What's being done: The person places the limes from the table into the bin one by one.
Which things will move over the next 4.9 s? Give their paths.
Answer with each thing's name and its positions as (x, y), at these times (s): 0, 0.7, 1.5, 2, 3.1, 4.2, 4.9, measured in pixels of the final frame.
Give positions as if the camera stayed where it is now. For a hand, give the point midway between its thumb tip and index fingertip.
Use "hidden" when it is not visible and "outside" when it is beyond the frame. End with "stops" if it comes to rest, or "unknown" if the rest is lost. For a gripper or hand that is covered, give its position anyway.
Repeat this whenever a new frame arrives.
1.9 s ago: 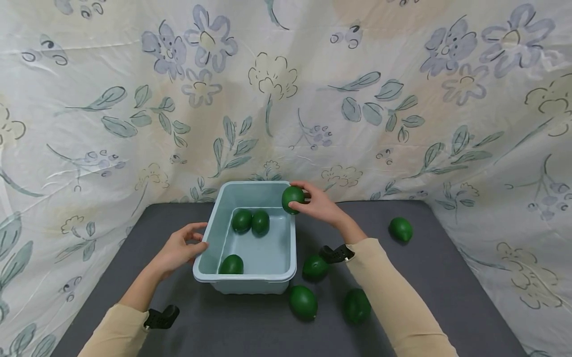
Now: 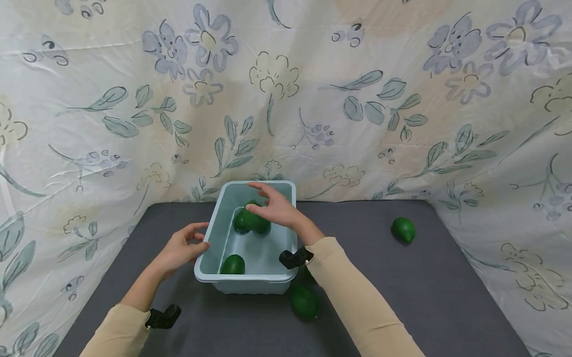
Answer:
green lime: (254, 215) (275, 236) stops
right hand: (249, 195) (257, 194) (296, 209) (324, 228) (352, 278) (356, 302) (356, 290)

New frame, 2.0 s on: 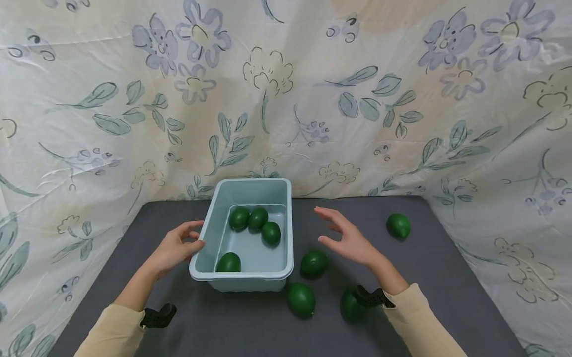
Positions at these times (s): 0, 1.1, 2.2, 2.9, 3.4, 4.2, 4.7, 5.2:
green lime: (353, 303) (353, 303) (355, 303) (354, 294) (352, 270) (336, 243) (326, 225) (317, 213)
right hand: (319, 225) (348, 274) (352, 299) (352, 287) (352, 265) (336, 238) (326, 220) (317, 207)

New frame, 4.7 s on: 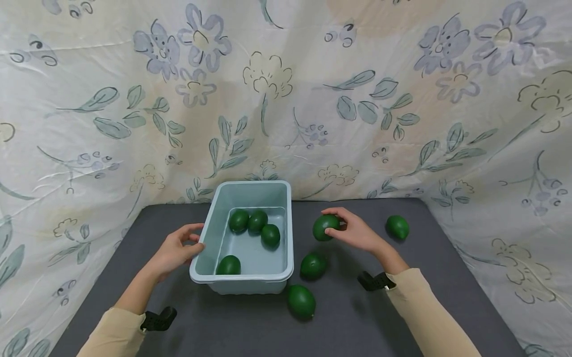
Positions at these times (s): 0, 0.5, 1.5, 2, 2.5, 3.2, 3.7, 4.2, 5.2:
green lime: (326, 227) (317, 215) (283, 200) (267, 203) (257, 205) (251, 242) stops
right hand: (326, 223) (317, 209) (282, 196) (265, 198) (254, 200) (251, 196) (263, 197) (279, 203) (305, 233)

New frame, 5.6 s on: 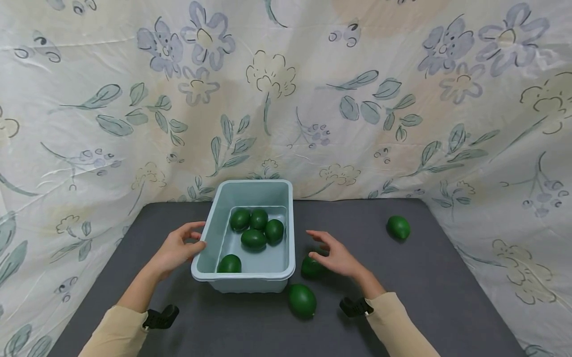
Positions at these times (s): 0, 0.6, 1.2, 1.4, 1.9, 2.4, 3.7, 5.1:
green lime: (314, 266) (315, 264) (315, 265) (315, 265) (316, 262) (318, 252) (312, 214) (276, 205)
right hand: (310, 244) (315, 255) (314, 261) (314, 262) (315, 257) (317, 248) (312, 212) (276, 201)

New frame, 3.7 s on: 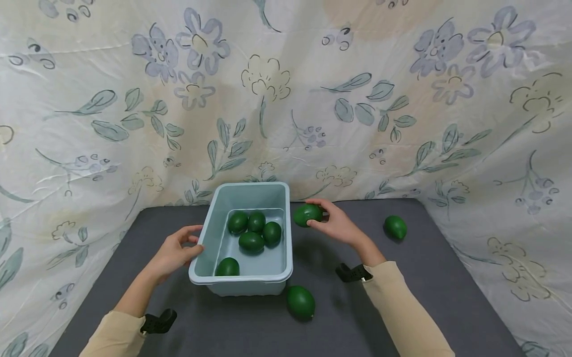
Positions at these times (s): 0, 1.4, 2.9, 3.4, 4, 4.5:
green lime: (308, 215) (272, 207) (240, 214) (272, 263) stops
right hand: (309, 213) (273, 203) (240, 209) (247, 205) (271, 214) (287, 236)

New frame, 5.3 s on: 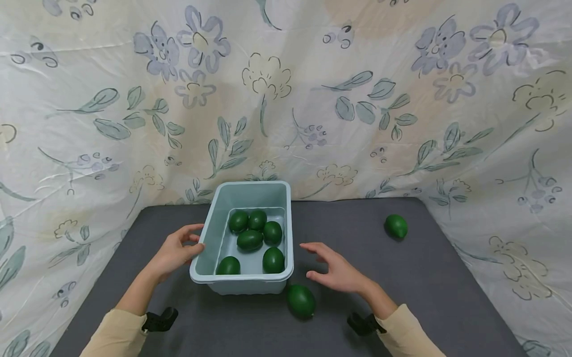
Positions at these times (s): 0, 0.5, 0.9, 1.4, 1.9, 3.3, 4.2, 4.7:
green lime: (301, 301) (301, 301) (302, 300) (302, 301) (307, 284) (299, 206) (265, 201) (248, 205)
right hand: (305, 262) (301, 285) (298, 295) (297, 299) (304, 281) (298, 202) (263, 199) (246, 202)

